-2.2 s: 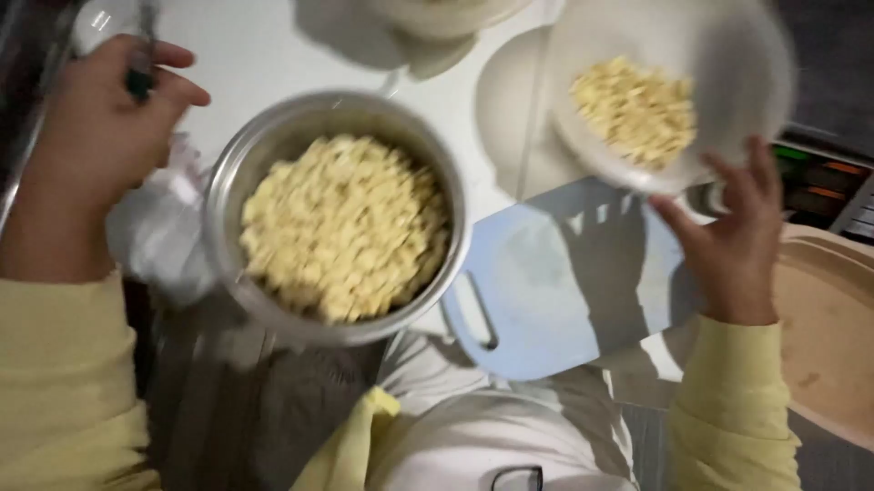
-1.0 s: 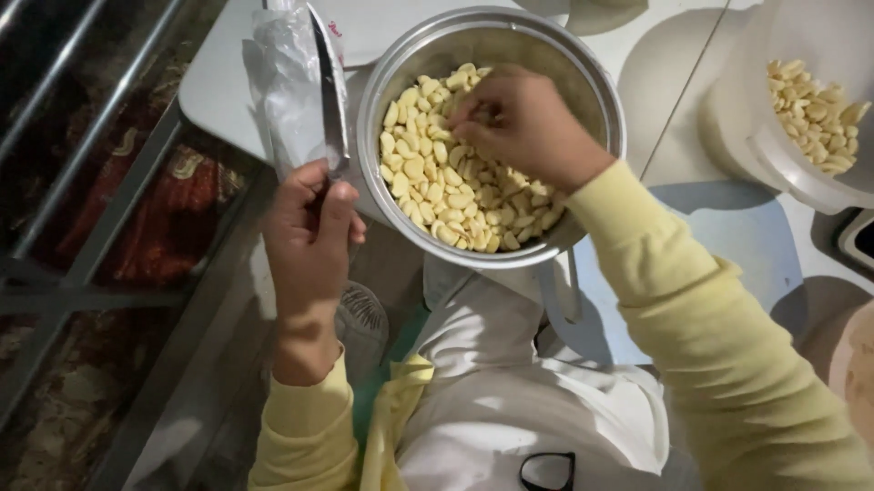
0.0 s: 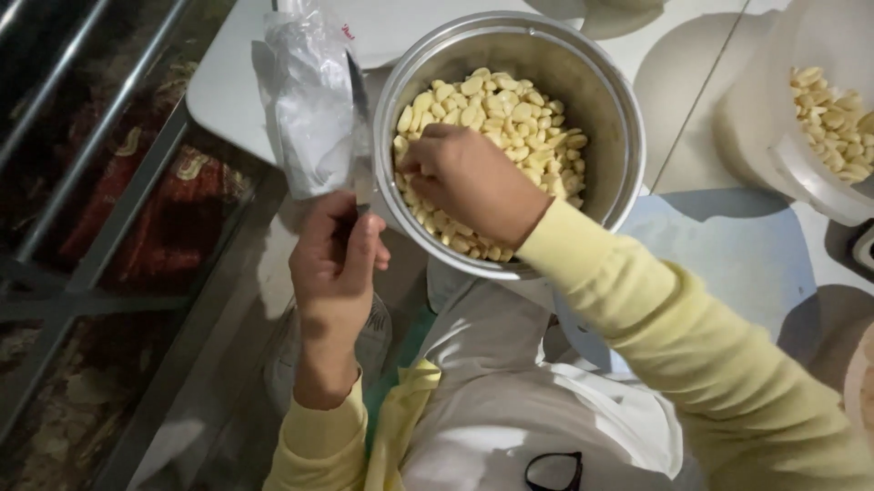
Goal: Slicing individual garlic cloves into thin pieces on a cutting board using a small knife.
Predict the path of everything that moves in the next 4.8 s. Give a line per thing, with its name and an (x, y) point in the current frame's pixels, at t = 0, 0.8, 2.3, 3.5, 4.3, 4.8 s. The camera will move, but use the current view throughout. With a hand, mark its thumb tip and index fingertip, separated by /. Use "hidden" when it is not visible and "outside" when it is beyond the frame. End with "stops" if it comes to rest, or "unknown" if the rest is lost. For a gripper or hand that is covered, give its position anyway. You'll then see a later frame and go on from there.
small knife: (362, 170) (635, 276) (692, 317) (687, 325) (708, 278) (643, 331)
light blue cutting board: (690, 280) (690, 280) (690, 280) (690, 280) (672, 283) (712, 325)
left hand: (363, 215)/(375, 215) (607, 317)/(612, 298) (658, 342)/(680, 321) (649, 350)/(673, 333) (683, 284)/(688, 272) (631, 351)/(612, 347)
right hand: (411, 190)/(405, 178) (681, 281)/(676, 266) (706, 317)/(723, 304) (710, 316)/(723, 313) (687, 381)/(706, 349) (725, 398)/(733, 391)

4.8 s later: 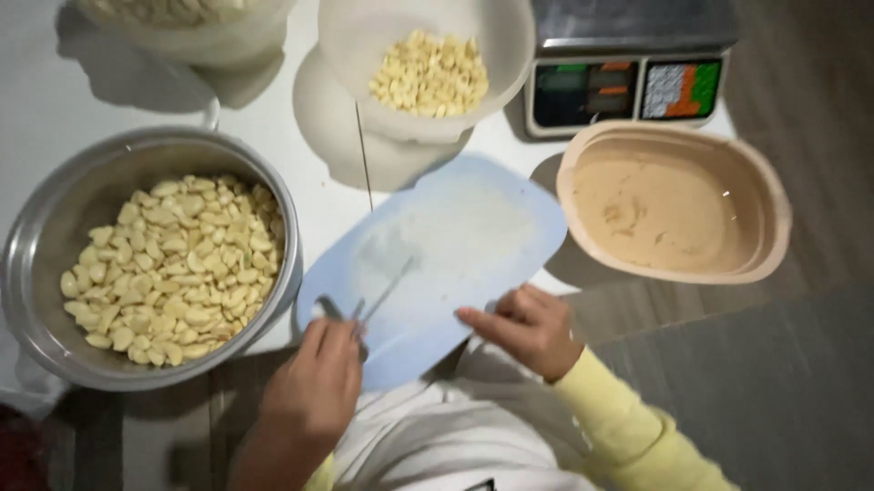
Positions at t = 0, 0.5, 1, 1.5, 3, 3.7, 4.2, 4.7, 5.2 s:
small knife: (369, 314) (350, 382) (304, 324) (330, 260) (433, 277) (433, 286) stops
light blue cutting board: (434, 266) (445, 272) (439, 291) (453, 268) (426, 258) stops
left hand: (362, 338)/(357, 343) (348, 417)/(356, 384) (330, 346)/(346, 322) (334, 277)/(328, 281) (416, 318)/(427, 284) (412, 329)/(428, 297) (413, 336)/(427, 298) (413, 335)/(428, 300) (417, 330)/(431, 296)
right hand: (480, 313)/(465, 308) (453, 293)/(449, 282) (516, 299)/(516, 272) (502, 347)/(510, 290) (457, 280)/(464, 259) (451, 274)/(459, 264) stops

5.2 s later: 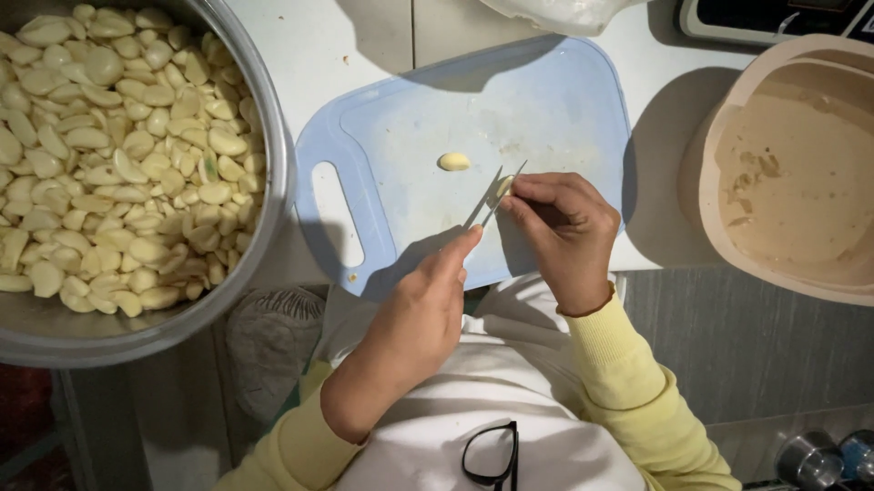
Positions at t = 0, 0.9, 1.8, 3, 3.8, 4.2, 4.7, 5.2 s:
small knife: (488, 218) (495, 204) (481, 213) (487, 218) (501, 191) (482, 211) (484, 227) (486, 219)
left hand: (457, 278)/(476, 232) (462, 260)/(482, 215) (454, 263)/(475, 219) (457, 272)/(477, 226) (475, 237)/(493, 192) (451, 268)/(471, 223) (448, 285)/(471, 237) (453, 275)/(474, 229)

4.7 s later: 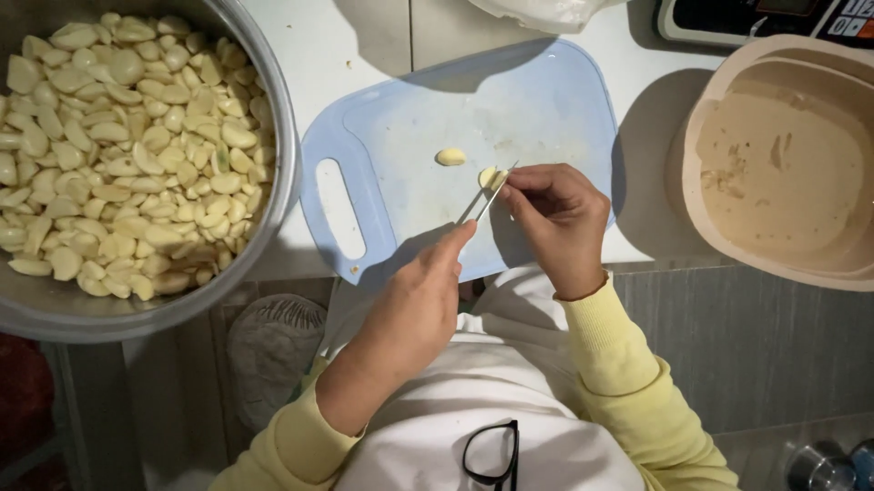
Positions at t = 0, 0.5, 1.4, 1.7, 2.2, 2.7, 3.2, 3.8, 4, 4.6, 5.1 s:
small knife: (481, 215) (482, 208) (486, 195) (472, 210) (480, 217) (488, 198) (498, 182) (473, 213) (477, 219) (484, 209) (493, 191)
left hand: (447, 272)/(469, 226) (451, 262)/(471, 218) (456, 242)/(475, 203) (447, 263)/(464, 219) (448, 271)/(467, 223) (461, 249)/(479, 207) (473, 225)/(491, 186) (450, 269)/(467, 223) (451, 274)/(468, 229) (455, 263)/(472, 218) (468, 239)/(486, 200)

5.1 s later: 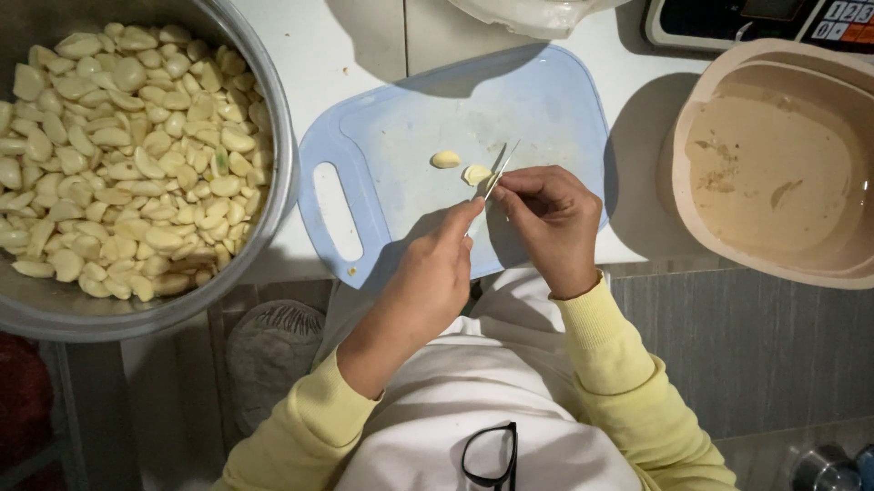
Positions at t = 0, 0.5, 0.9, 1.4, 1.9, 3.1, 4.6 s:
small knife: (488, 192) (483, 199) (469, 210) (476, 211) (474, 220) (491, 191) (477, 207)
left hand: (464, 240)/(480, 201) (455, 246)/(473, 207) (443, 261)/(459, 223) (449, 264)/(468, 221) (446, 271)/(464, 225) (468, 241)/(484, 200) (451, 260)/(467, 222)

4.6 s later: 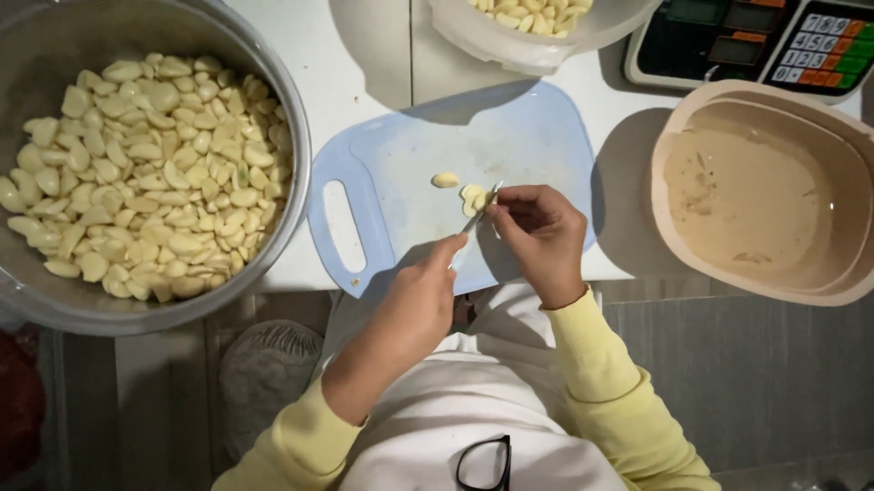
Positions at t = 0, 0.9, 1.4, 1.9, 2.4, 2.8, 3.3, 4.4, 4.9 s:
small knife: (472, 224) (464, 228) (465, 227) (459, 244) (468, 226) (476, 226) (478, 237) stops
peeled garlic clove: (493, 199) (397, 191) (279, 75) hidden hidden hidden hidden hidden hidden
peeled garlic clove: (445, 180) (445, 180) (445, 180) (445, 180) (515, 183) (508, 205) (502, 218) stops
right hand: (488, 209)/(498, 196) (397, 194)/(408, 168) (298, 85)/(288, 38) (463, 142)/(448, 123) (514, 199)/(519, 165) (517, 216)/(510, 195) (506, 226)/(509, 216) (506, 226)/(509, 219) (500, 220)/(506, 209)

